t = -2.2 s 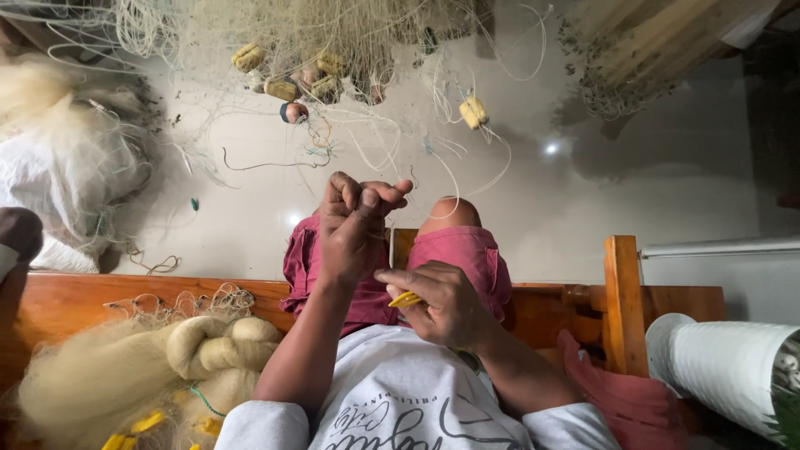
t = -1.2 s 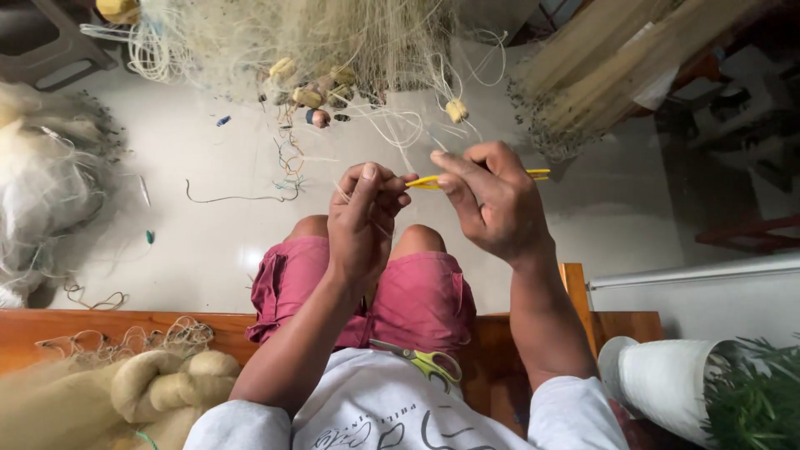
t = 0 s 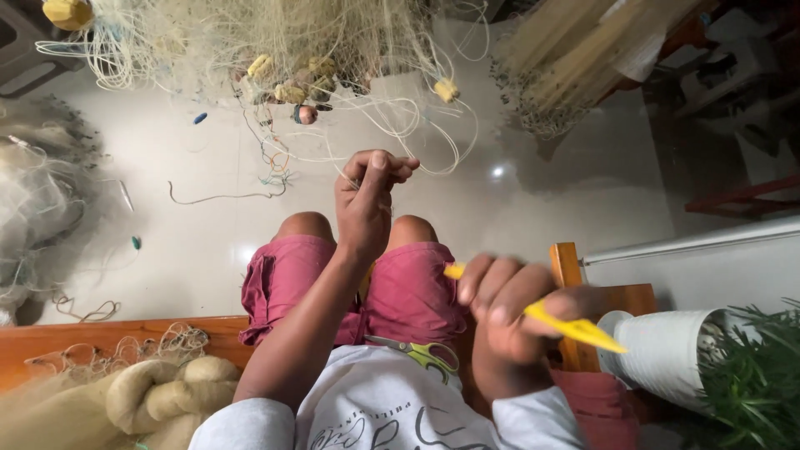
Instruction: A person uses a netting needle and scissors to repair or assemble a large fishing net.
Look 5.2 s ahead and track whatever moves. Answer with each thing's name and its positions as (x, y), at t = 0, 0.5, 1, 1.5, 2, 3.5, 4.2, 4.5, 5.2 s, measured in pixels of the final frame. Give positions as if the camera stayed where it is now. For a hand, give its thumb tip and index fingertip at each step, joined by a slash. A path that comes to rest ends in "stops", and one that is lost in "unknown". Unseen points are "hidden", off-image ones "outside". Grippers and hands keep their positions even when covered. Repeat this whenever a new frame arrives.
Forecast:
yellow netting needle: (535, 309) (440, 275) (371, 333) (381, 230) (355, 187) (443, 214) (378, 213) (388, 277) (503, 297)
nylon fishing net with floats: (294, 50) (283, 59) (252, 38) (231, 21) (212, 17) (265, 30) (246, 41) (258, 59) (259, 64)
left hand: (379, 157)/(396, 166) (332, 194)/(350, 190) (268, 217)/(277, 222) (310, 200)/(300, 198) (323, 194)/(304, 189) (348, 199)/(313, 203) (347, 204)/(308, 195) (338, 210)/(326, 208) (338, 211)/(321, 210)
right hand: (559, 331)/(561, 312) (436, 279)/(426, 270) (367, 340)/(353, 328) (389, 239)/(378, 223) (351, 185)/(352, 179) (439, 228)/(402, 224) (377, 225)/(354, 203) (377, 292)/(380, 300) (518, 314)/(527, 292)

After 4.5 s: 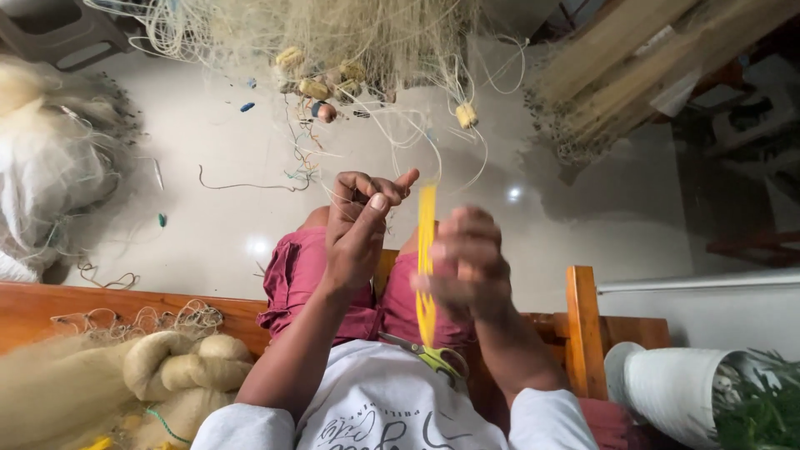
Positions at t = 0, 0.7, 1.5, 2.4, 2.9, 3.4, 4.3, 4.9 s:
yellow netting needle: (426, 265) (540, 294) (508, 319) (400, 186) (434, 191) (462, 168) (461, 267) (511, 248)
nylon fishing net with floats: (331, 48) (330, 53) (319, 49) (336, 47) (357, 46) (357, 50) (331, 56) (333, 50)
left hand: (384, 197)/(371, 195) (383, 198)/(366, 196) (367, 205)/(347, 205) (356, 178)/(346, 193) (397, 179)/(387, 186) (388, 183)/(389, 184) (400, 189)/(366, 187) (329, 198)/(348, 189)
right hand: (414, 278)/(417, 286) (554, 313)/(567, 290) (492, 312)/(491, 302) (404, 187)/(400, 170) (445, 193)/(435, 176) (476, 177)/(465, 161) (453, 288)/(444, 290) (510, 256)/(504, 249)

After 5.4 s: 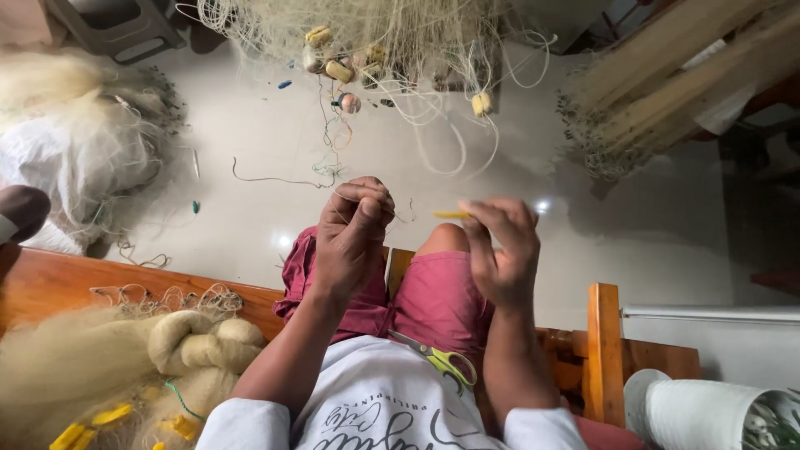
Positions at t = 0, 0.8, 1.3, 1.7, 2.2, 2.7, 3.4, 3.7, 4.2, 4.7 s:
yellow netting needle: (469, 214) (395, 219) (583, 199) (525, 221) (554, 264) (484, 207) (446, 127) (459, 146) (432, 150) (470, 157)
nylon fishing net with floats: (372, 42) (359, 37) (360, 54) (363, 59) (373, 48) (376, 37) (360, 36) (348, 42) (340, 41) (359, 53)
left hand: (371, 201)/(378, 199) (399, 209)/(402, 208) (389, 216)/(392, 217) (384, 217)/(385, 218) (398, 216)/(385, 210) (394, 170)/(390, 183) (384, 175)/(390, 182) (381, 182)/(384, 192) (398, 198)/(387, 205) (409, 207)/(388, 205)
right hand: (468, 218)/(464, 205) (408, 222)/(401, 196) (593, 208)/(590, 194) (527, 231)/(527, 225) (520, 265)/(518, 260) (469, 220)/(455, 195) (457, 147)/(442, 113) (441, 157)/(429, 149) (439, 164)/(428, 128) (459, 200)/(450, 149)

